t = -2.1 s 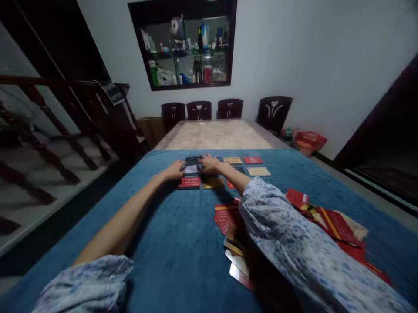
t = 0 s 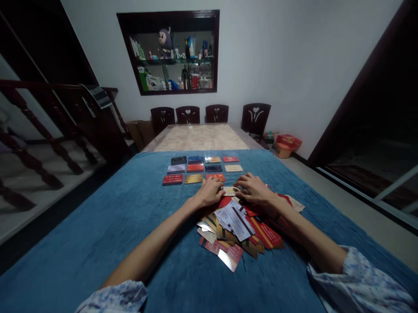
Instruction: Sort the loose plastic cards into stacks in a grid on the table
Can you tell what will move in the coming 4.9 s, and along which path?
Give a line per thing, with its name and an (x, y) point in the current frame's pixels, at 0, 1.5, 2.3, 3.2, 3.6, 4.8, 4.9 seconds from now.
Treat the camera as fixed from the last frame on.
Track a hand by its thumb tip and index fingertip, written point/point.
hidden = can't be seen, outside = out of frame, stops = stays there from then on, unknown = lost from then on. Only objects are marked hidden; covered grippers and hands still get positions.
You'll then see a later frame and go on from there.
cream card with gold lettering: (229, 190) (232, 188) (232, 187) (235, 185) (235, 184) (235, 166) (235, 165)
left hand: (224, 192)/(225, 191) (224, 186)/(225, 185) (224, 184)/(229, 178) (228, 192)/(231, 180) (227, 191)/(230, 180) (228, 173)/(229, 168) (228, 171)/(229, 167)
right hand: (235, 192)/(234, 189) (238, 187)/(234, 183) (239, 180)/(237, 180) (241, 182)/(238, 178) (244, 192)/(237, 178) (244, 171)/(241, 167) (243, 170)/(240, 166)

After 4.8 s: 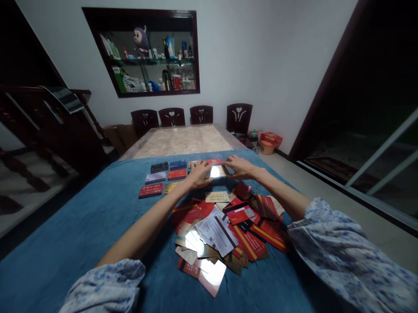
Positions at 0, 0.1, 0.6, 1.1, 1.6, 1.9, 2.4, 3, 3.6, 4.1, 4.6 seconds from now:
left hand: (211, 178)/(212, 173) (211, 177)/(212, 172) (211, 176)/(211, 175) (209, 177)/(211, 176) (211, 178)/(211, 173) (210, 177)/(212, 174) (210, 180)/(214, 180) (215, 194)/(218, 197) (241, 223)/(238, 211) (238, 220)/(234, 217) (236, 213)/(230, 216)
right hand: (228, 175)/(225, 171) (227, 174)/(224, 170) (226, 175)/(223, 171) (225, 174)/(223, 173) (222, 173)/(222, 172) (223, 173)/(221, 170) (230, 173)/(227, 173) (240, 190)/(240, 192) (243, 218)/(237, 208) (244, 220)/(238, 209) (245, 210)/(241, 210)

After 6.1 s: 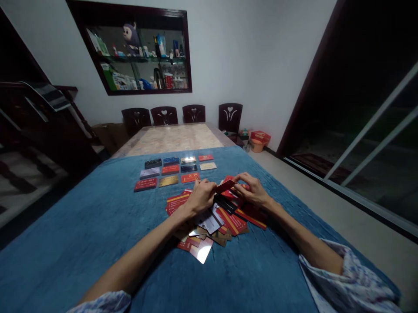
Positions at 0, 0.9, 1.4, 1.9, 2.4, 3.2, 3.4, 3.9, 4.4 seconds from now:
red card with gold lettering: (225, 185) (226, 188) (215, 192) (213, 190) (212, 189) (213, 189) (213, 189) (211, 189) (198, 179)
left hand: (213, 191)/(217, 193) (219, 190)/(225, 187) (202, 195)/(211, 190) (202, 195)/(210, 186) (200, 192)/(209, 184) (204, 197)/(208, 182) (204, 199)/(209, 182) (202, 197)/(206, 184) (190, 187)/(193, 175)
right hand: (234, 184)/(233, 185) (227, 186)/(221, 182) (225, 193)/(219, 189) (225, 192)/(216, 185) (222, 191)/(215, 183) (222, 194)/(218, 181) (222, 195)/(219, 182) (218, 196)/(215, 183) (207, 184)/(203, 174)

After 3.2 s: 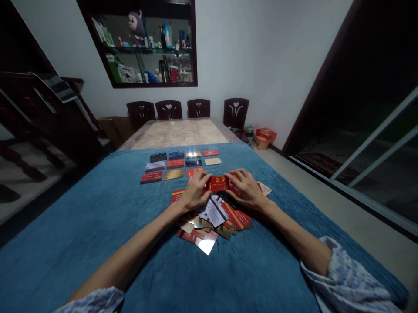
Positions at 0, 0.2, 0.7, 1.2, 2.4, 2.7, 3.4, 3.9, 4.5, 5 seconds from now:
red card with gold lettering: (218, 183) (219, 184) (217, 183) (203, 174) (196, 172) stops
left hand: (208, 192)/(213, 176) (209, 193)/(214, 176) (207, 191)/(211, 178) (195, 181)/(198, 170) (187, 178)/(188, 177) (187, 177)/(189, 178) (187, 180)/(191, 179) (184, 196)/(186, 199) (181, 205)/(185, 209) (165, 189)/(170, 187)
right hand: (227, 189)/(223, 176) (227, 190)/(224, 177) (223, 190)/(220, 178) (212, 179)/(208, 169) (203, 176)/(201, 170) (203, 176)/(202, 172) (202, 176)/(200, 173) (192, 192)/(191, 191) (185, 202)/(187, 201) (183, 203)/(180, 199)

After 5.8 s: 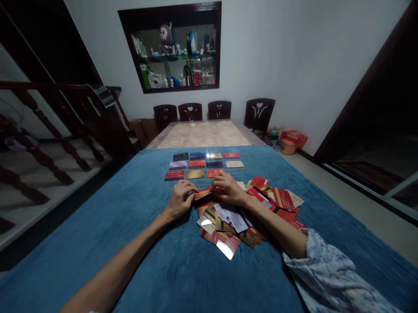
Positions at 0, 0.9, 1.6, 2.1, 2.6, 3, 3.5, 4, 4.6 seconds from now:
gold card with black stripe: (204, 194) (206, 197) (205, 194) (205, 195) (204, 193) (200, 190) (195, 179) (194, 173) (194, 173)
left hand: (194, 193)/(198, 195) (200, 200)/(201, 198) (200, 202)/(200, 193) (199, 203)/(201, 194) (199, 202)/(200, 191) (195, 198)/(197, 188) (190, 188)/(192, 180) (190, 180)/(192, 176) (189, 179)/(190, 178)
right hand: (211, 191)/(212, 193) (217, 198)/(207, 191) (214, 197)/(210, 189) (214, 201)/(210, 189) (211, 200)/(211, 190) (210, 197)/(208, 187) (204, 188)/(204, 180) (203, 180)/(203, 174) (203, 179)/(202, 175)

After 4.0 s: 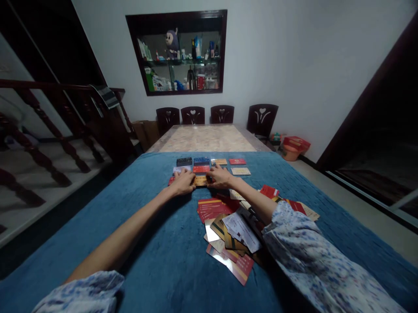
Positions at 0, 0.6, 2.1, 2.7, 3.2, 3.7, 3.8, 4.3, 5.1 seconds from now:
left hand: (194, 187)/(196, 182) (193, 186)/(194, 184) (193, 183)/(196, 184) (213, 188)/(217, 189) (229, 194)/(231, 196) (231, 198)/(232, 197) (231, 198)/(232, 199) (232, 199)/(233, 194) (235, 196)/(237, 187)
right hand: (208, 187)/(208, 181) (208, 186)/(207, 181) (218, 180)/(214, 175) (248, 184)/(245, 184) (251, 193)/(247, 185) (247, 202)/(246, 195) (247, 201)/(246, 195) (246, 199)/(243, 191) (251, 197)/(245, 186)

